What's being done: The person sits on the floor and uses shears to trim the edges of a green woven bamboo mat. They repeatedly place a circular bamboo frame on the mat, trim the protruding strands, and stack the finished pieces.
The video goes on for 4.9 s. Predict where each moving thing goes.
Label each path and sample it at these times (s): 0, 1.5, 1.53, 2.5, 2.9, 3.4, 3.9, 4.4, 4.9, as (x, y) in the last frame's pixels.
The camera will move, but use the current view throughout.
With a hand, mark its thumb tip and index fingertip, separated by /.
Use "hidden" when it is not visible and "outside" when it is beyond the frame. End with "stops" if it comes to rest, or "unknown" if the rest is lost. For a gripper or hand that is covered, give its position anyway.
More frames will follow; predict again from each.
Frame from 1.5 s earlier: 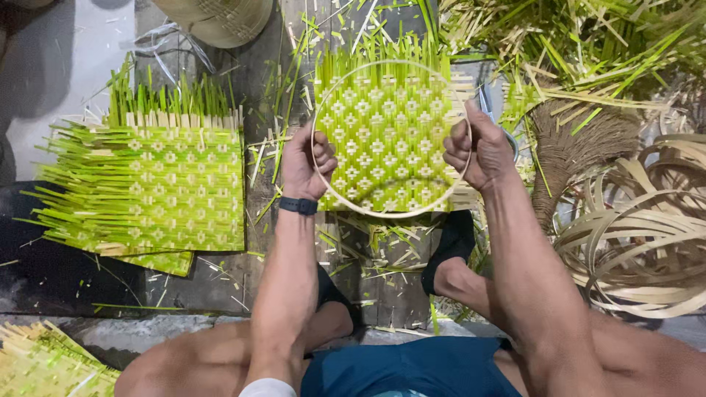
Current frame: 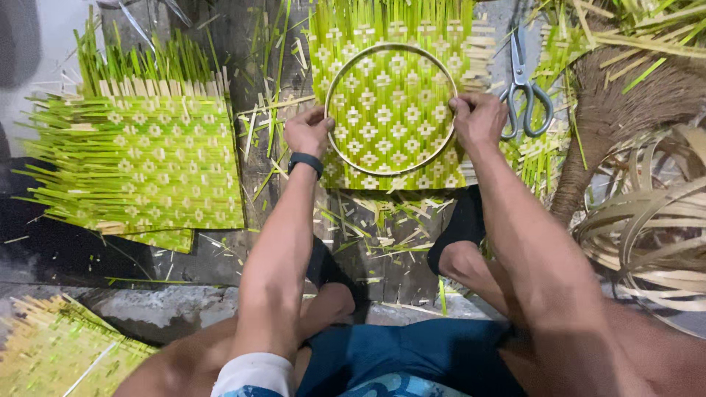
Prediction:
bamboo hoop: (390, 108) (395, 112) (395, 109) (405, 106) (395, 113) (390, 115) (393, 115) (393, 121) (390, 107)
green woven bamboo mat: (392, 101) (390, 93) (390, 91) (408, 85) (399, 92) (392, 102) (396, 105) (396, 114) (389, 97)
left hand: (329, 121)/(321, 108) (376, 59)/(373, 42) (376, 53)/(375, 41) (390, 43)/(389, 33) (390, 43)/(390, 41) (389, 42)/(373, 67) (388, 43)/(373, 64) (393, 45)/(375, 65) (336, 63)/(333, 71)
right hand: (453, 100)/(459, 95) (359, 178)/(361, 131) (358, 178)/(360, 131) (363, 162)/(362, 143) (383, 108)/(389, 80) (416, 51)/(412, 44) (432, 71)/(446, 62) (440, 60)/(440, 74) (344, 48)/(367, 51)

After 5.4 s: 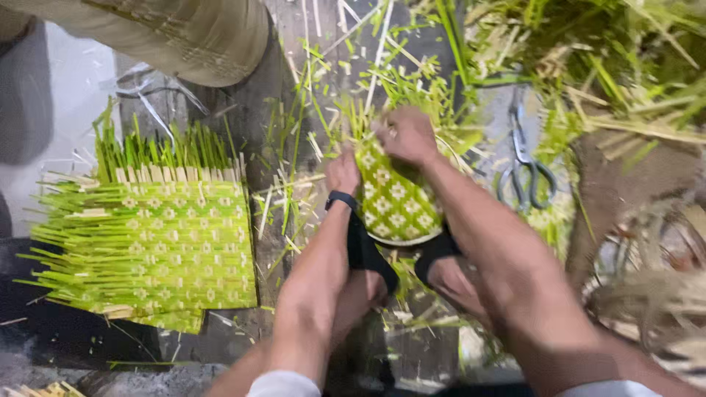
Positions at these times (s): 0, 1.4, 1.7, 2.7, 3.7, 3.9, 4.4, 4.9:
bamboo hoop: (405, 185) (422, 167) (418, 196) (413, 191) (418, 195) stops
green woven bamboo mat: (399, 192) (431, 158) (423, 196) stops
round wooden mold: hidden (419, 167) (417, 196) (413, 191) (418, 195) stops
metal shears: (523, 163) (523, 163) (523, 163) (526, 241) (489, 215) (481, 205) (500, 196) (479, 176)
left hand: (347, 145)/(348, 161) (320, 165)/(341, 164) (370, 182)/(345, 175) (439, 196)/(386, 166) (440, 213)/(397, 167) (440, 215)/(399, 168) (441, 211)/(399, 166) (437, 221)/(406, 167)
right hand: (378, 127)/(388, 124) (527, 163)/(502, 165) (514, 199)/(507, 192) (513, 258)/(526, 258) (492, 230)/(495, 226) (478, 212)/(485, 215) (498, 210)/(524, 196) (490, 190)/(509, 179)

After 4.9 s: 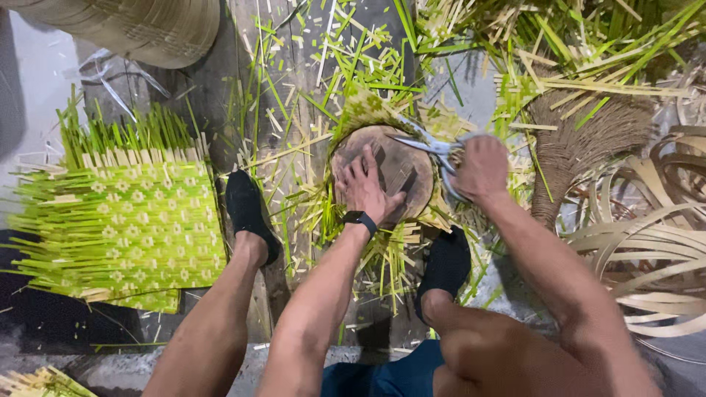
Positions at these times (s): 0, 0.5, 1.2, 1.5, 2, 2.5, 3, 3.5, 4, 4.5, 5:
bamboo hoop: (383, 175) (384, 179) (383, 193) (377, 195) (377, 190) (374, 190) (377, 194) (373, 198) (375, 198) (376, 200) (377, 204)
green woven bamboo mat: (381, 176) (382, 179) (379, 190) (372, 191) (371, 186) (372, 187) (377, 191) (373, 196) (375, 197) (376, 200) (377, 204)
round wooden mold: (383, 175) (384, 179) (383, 194) (377, 195) (377, 190) (374, 190) (377, 194) (373, 198) (375, 198) (376, 200) (377, 204)
metal shears: (441, 150) (442, 142) (435, 150) (445, 150) (447, 148) (442, 149) (435, 148) (426, 154) (436, 156) (410, 151) (415, 159)
bunch of woven mat trimmings: hidden hidden (424, 122) (449, 122) (448, 122) (469, 117) (454, 126) (438, 134) (427, 133) (446, 146) (468, 150)
left hand: (401, 198)/(365, 145) (393, 210)/(377, 147) (373, 221)/(396, 166) (377, 216)/(402, 180) (407, 219)/(371, 168) (403, 210)/(377, 163) (396, 222)/(391, 174) (407, 191)/(360, 167) (408, 215)/(380, 169) (399, 235)/(395, 182) (394, 235)/(403, 195)
right hand: (454, 164)/(472, 152) (457, 152)/(474, 143) (448, 150)/(463, 134) (459, 158)/(474, 140) (460, 161)/(476, 144) (453, 159)/(470, 140) (448, 163)/(467, 143) (448, 149)/(453, 148) (451, 154)/(461, 147) (434, 139)/(441, 133) (429, 137)/(438, 130)

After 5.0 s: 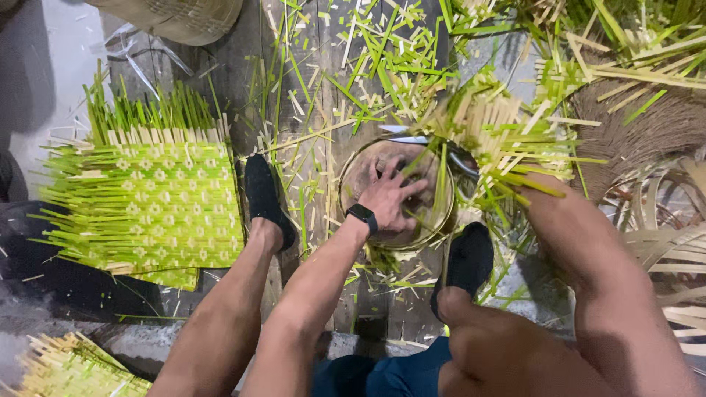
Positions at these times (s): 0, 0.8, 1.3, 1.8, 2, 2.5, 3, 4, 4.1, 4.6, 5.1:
bamboo hoop: (395, 192) (393, 195) (403, 198) (405, 196) (406, 195) (407, 194) (404, 192) (406, 158) (405, 156) (387, 139) (356, 145)
green woven bamboo mat: (395, 192) hidden hidden hidden hidden hidden hidden hidden hidden (389, 139) (356, 145)
round wooden mold: (395, 192) (393, 195) (402, 198) (402, 197) (402, 195) (404, 194) (403, 191) (404, 156) (404, 154) (437, 166) (413, 180)
metal shears: (439, 146) (500, 128) (549, 115) (539, 106) stops
bunch of woven mat trimmings: (496, 138) (520, 52) hidden hidden hidden hidden hidden hidden hidden hidden hidden
left hand: (412, 225)/(424, 184) (414, 214)/(424, 195) (417, 163)/(402, 133) (424, 161)/(405, 134) (416, 150)/(401, 131) (370, 160)/(360, 155) (353, 206)/(351, 214) (387, 204)/(377, 207) (387, 201)/(368, 198) (351, 155)/(344, 138) (283, 129)/(286, 130)
right hand: (455, 122)/(465, 114) (525, 83)/(544, 74) (503, 152)/(513, 144) (447, 171)/(456, 172) (469, 158)/(466, 160) (467, 144)/(468, 142) (454, 197)/(456, 196) (436, 174)/(471, 141) (412, 182)/(464, 122) (467, 158)/(441, 155) (470, 184)/(437, 186)

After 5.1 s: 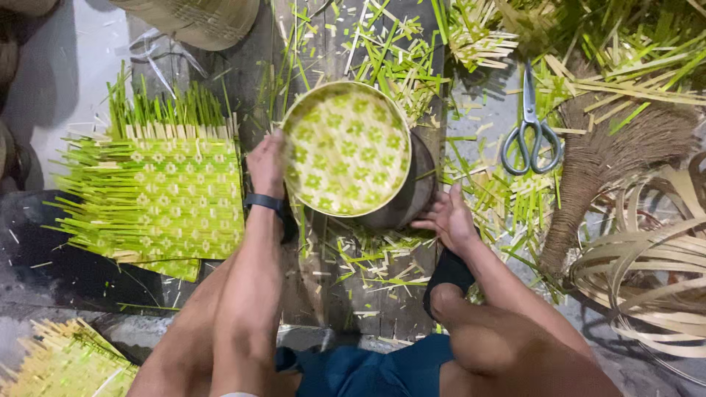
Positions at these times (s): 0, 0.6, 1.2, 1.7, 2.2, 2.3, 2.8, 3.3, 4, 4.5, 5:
bamboo hoop: (345, 149) (369, 154) (376, 102) hidden hidden hidden hidden hidden hidden hidden hidden
green woven bamboo mat: (345, 149) (369, 155) (377, 104) (203, 32) outside outside hidden hidden hidden hidden hidden
round wooden mold: (399, 185) (382, 178) (367, 171) (367, 171) (367, 171) (367, 171) (367, 171) (367, 171) hidden hidden hidden
green woven bamboo mat: (165, 193) (165, 193) (165, 193) (165, 193) (165, 193) (165, 193) (165, 193) (126, 203) (295, 140) (369, 153) (377, 147)
thin green bamboo strip: hidden hidden (387, 196) (374, 180) (378, 175) (380, 172) (364, 185) (364, 185) hidden hidden hidden
left hand: (277, 134)/(280, 137) (300, 135)/(267, 124) (331, 173)/(348, 151) unknown
right hand: (452, 187)/(422, 190) (416, 187)/(422, 180) (413, 220)/(420, 218) (415, 216)/(417, 209) (419, 212)/(422, 203) (422, 203)/(424, 189) (398, 195)/(409, 183) (395, 206)/(400, 215) (455, 148)/(421, 157) (423, 171)/(425, 163) (480, 154)/(495, 141)

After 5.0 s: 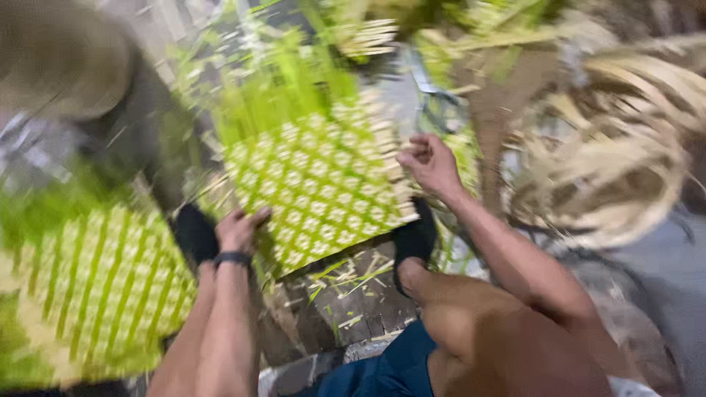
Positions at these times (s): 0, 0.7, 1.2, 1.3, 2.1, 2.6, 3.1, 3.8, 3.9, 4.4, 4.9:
green woven bamboo mat: (311, 176) (319, 189) stops
bamboo hoop: hidden (629, 182) (478, 103) (414, 105) (347, 233) (359, 308) (368, 265) (308, 222) (295, 195) (293, 188) (314, 202)
left hand: (265, 212)/(253, 218) (229, 184)/(200, 184) (268, 158)/(280, 139) (254, 157)/(293, 143) (251, 236)/(266, 204) (241, 194)/(277, 254) (233, 191)/(284, 223) (203, 204)/(216, 232) (190, 207)/(212, 228) (196, 189)/(211, 207) (259, 216)/(254, 214)
right hand: (406, 158)/(415, 141) (568, 194)/(571, 189) (670, 123)/(635, 159) (581, 96)/(562, 129) (303, 220)/(297, 185) (282, 263)/(280, 262) (280, 231)/(281, 210) (367, 132)/(358, 161) (369, 132)/(355, 162) (353, 141)/(360, 155) (360, 180)/(364, 169)

